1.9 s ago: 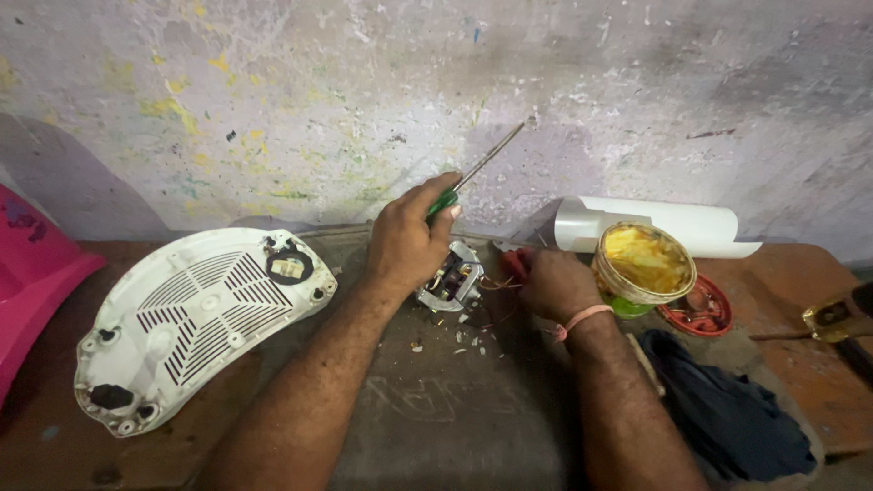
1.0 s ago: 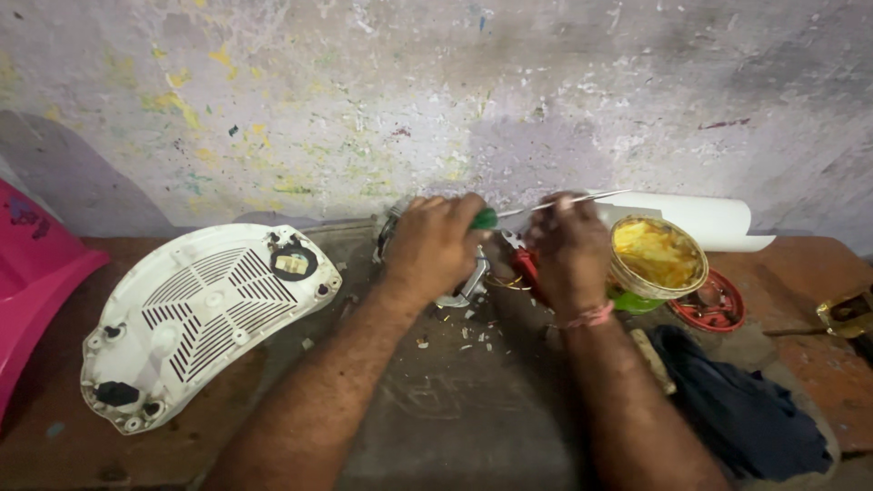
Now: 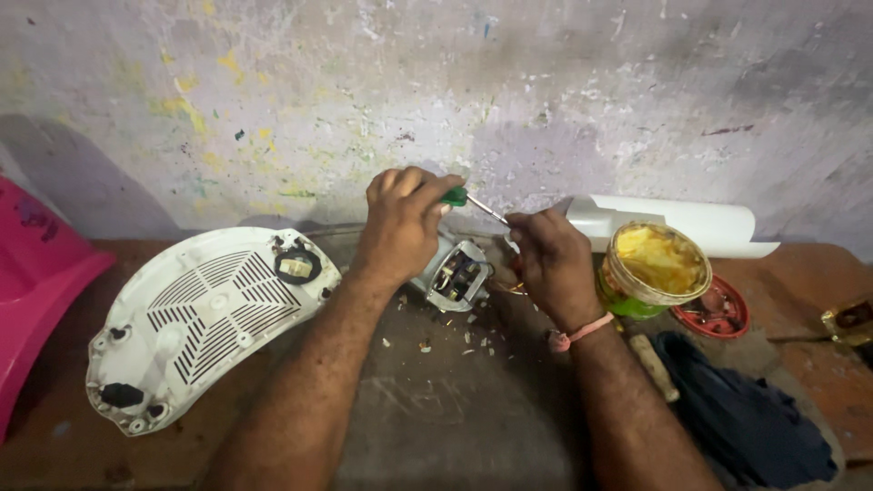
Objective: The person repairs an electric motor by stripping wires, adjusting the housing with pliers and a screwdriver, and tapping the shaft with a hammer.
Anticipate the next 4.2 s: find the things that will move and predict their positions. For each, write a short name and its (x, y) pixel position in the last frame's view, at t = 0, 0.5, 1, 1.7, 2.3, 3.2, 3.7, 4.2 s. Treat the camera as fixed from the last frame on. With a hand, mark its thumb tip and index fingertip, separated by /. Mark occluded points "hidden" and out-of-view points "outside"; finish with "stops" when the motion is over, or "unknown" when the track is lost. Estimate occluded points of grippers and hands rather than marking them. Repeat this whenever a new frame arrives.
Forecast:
green-handled screwdriver: (486, 209) (492, 223) (491, 230) (493, 230) (486, 218) (498, 201) (500, 205) (469, 209)
left hand: (445, 207)/(461, 182) (453, 227)/(470, 193) (461, 231)/(465, 212) (463, 234)/(477, 215) (447, 220)/(461, 199) (485, 234)/(466, 206) (438, 322)/(445, 222) (436, 319)/(436, 227)
right hand: (516, 232)/(510, 219) (514, 235)/(513, 224) (503, 239)/(508, 235) (499, 241)/(499, 232) (527, 230)/(528, 230) (498, 240)/(513, 196) (504, 239)/(512, 202) (478, 237)/(479, 209)

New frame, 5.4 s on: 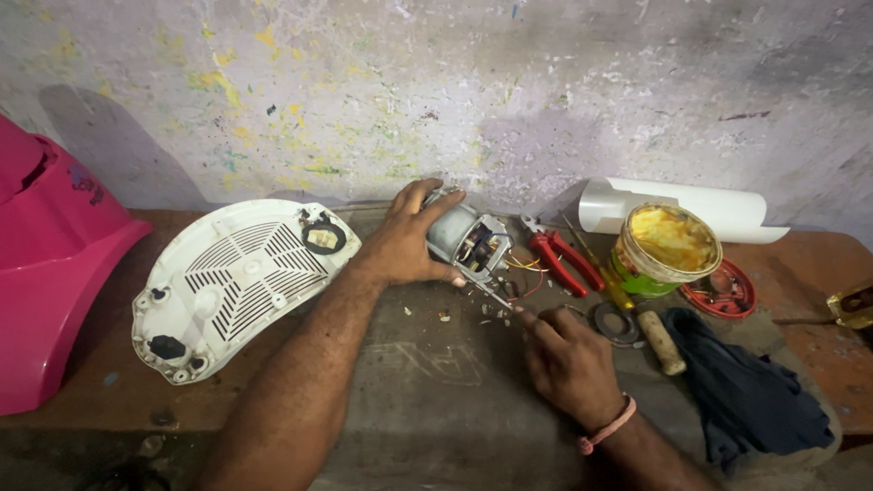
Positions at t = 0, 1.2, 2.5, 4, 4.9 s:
right hand: (531, 340)/(521, 314) (527, 330)/(533, 302) (518, 321)/(522, 320) (526, 341)/(529, 309) (518, 314)/(522, 314)

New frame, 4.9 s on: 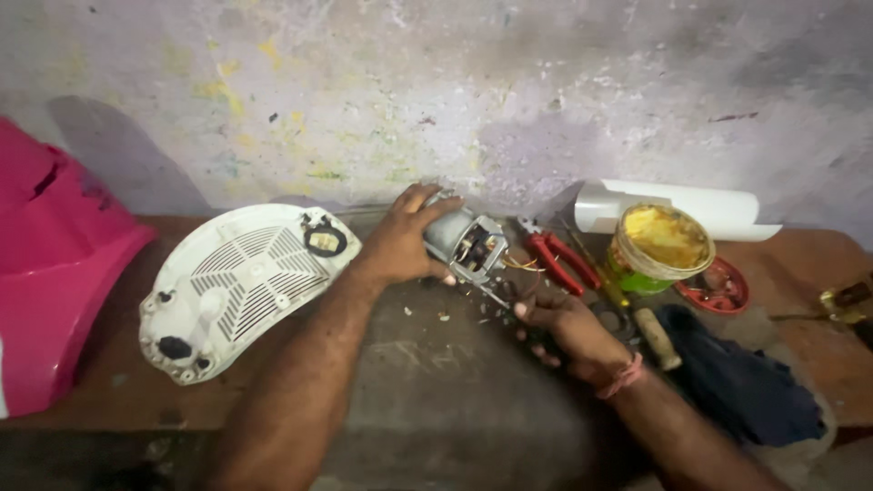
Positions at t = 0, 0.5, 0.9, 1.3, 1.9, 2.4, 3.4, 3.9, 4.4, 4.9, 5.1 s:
green-handled screwdriver: (513, 308) (513, 312) (519, 307) (510, 306) (510, 307) (515, 305) (515, 304) (563, 229) (531, 237) (526, 230) (546, 223)
left hand: (450, 282)/(463, 199) (447, 285)/(461, 202) (449, 285)/(462, 202) (449, 283)/(463, 200) (448, 283)/(461, 198) (447, 284)/(459, 201) (449, 281)/(462, 198) (464, 206)/(425, 165) (450, 186)/(423, 178) (444, 184)/(432, 181) (448, 182)/(442, 174)
right hand: (515, 311)/(520, 311) (514, 310)/(526, 321) (514, 323)/(533, 315) (512, 322)/(526, 309) (512, 321)/(526, 312) (516, 306)/(520, 319) (514, 302)/(520, 316) (537, 242)/(533, 249) (505, 253)/(502, 259) (484, 263)/(495, 258) (494, 256)/(513, 228)

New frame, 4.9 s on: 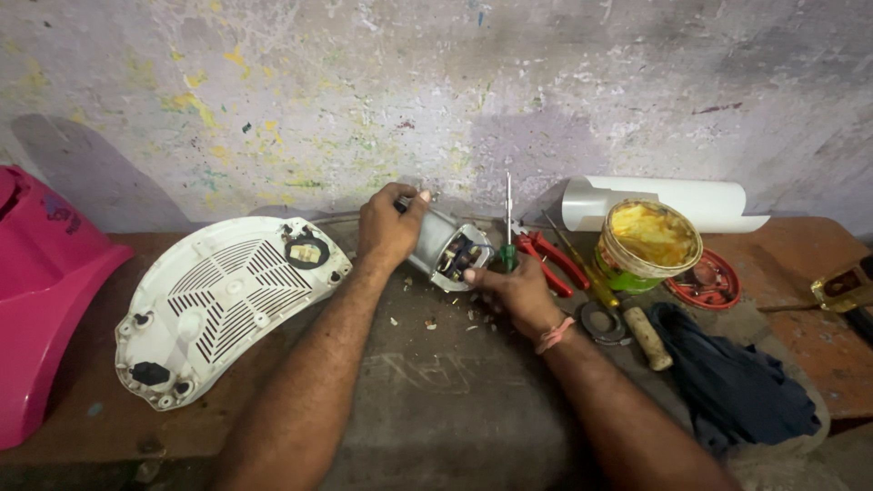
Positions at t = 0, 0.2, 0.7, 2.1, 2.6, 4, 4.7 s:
green-handled screwdriver: (509, 240) (527, 232) (475, 277) (534, 281) (542, 286) (538, 284) (540, 278)
grey electric motor: (443, 245) (456, 242) (454, 243) (466, 248) stops
left hand: (423, 197)/(412, 194) (428, 195)/(421, 187) (432, 205)/(416, 191) (447, 194)/(454, 190) (451, 195)/(453, 189) (451, 196)/(454, 192) (466, 202)/(455, 195)
right hand: (467, 275)/(479, 269) (476, 269)/(494, 239) (479, 289)/(489, 244) (549, 309)/(567, 297) (558, 313)/(573, 303) (551, 313)/(565, 301) (555, 278)/(555, 287)

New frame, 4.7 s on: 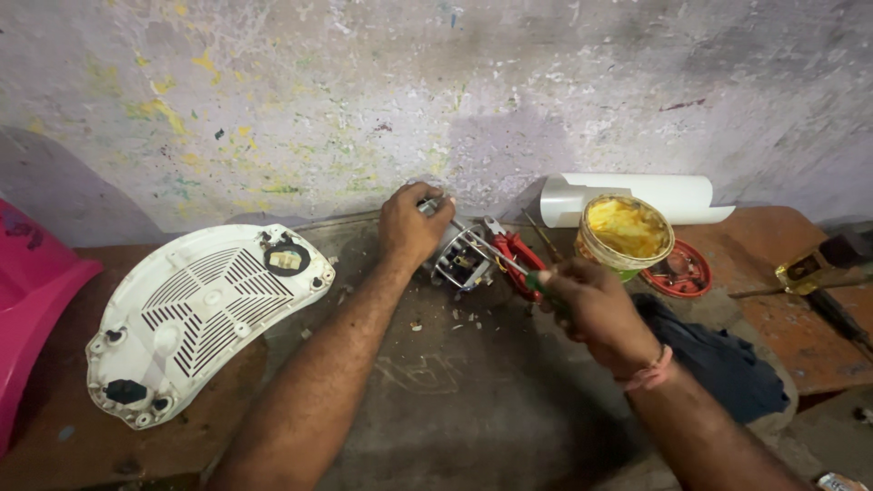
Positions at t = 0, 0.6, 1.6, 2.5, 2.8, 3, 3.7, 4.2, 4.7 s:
green-handled screwdriver: (525, 274) (525, 278) (529, 273) (526, 279) (524, 279) (523, 281) (550, 275) (526, 270) (507, 264)
left hand: (450, 202)/(438, 196) (450, 202)/(437, 200) (448, 204)/(436, 197) (449, 206)/(438, 198) (447, 205)/(436, 199) (447, 207)/(437, 201) (442, 207)/(432, 199) (427, 210)/(417, 199) (422, 207)/(419, 191)
right hand: (541, 274)/(540, 282) (536, 286)/(541, 292) (552, 305)/(540, 275) (536, 303)/(555, 294) (527, 304)/(549, 295) (521, 296)/(544, 294) (530, 291)/(536, 292) (500, 273)/(480, 281) (469, 274)/(463, 272)

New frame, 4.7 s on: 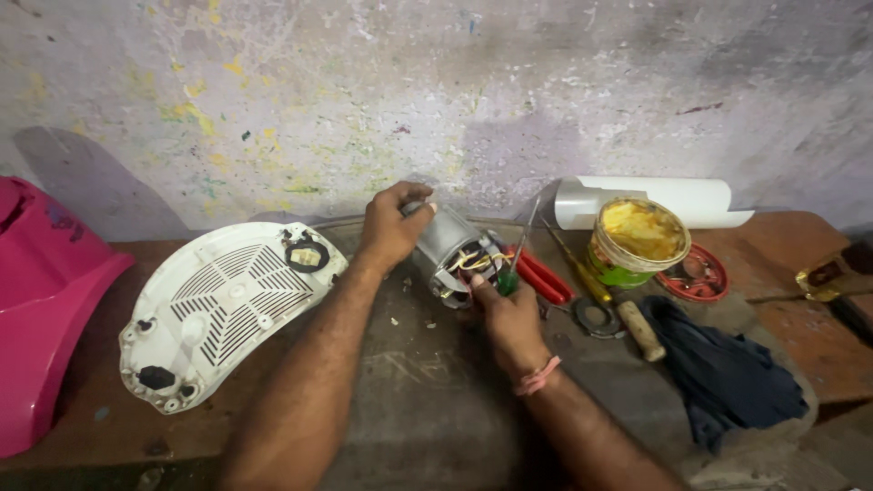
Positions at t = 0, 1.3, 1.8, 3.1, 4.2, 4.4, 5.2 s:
green-handled screwdriver: (513, 265) (589, 298) (548, 242) (529, 264) stops
grey electric motor: (450, 251) (463, 240) stops
left hand: (430, 207)/(427, 192) (470, 219)/(463, 200) (488, 230)/(460, 200) (489, 245)/(462, 200) stops
right hand: (475, 274)/(470, 272) (567, 307)/(580, 282) (555, 265)/(557, 232) (543, 286)/(552, 263) (536, 267)/(558, 264) (530, 275)/(553, 245) (534, 272)/(557, 275)

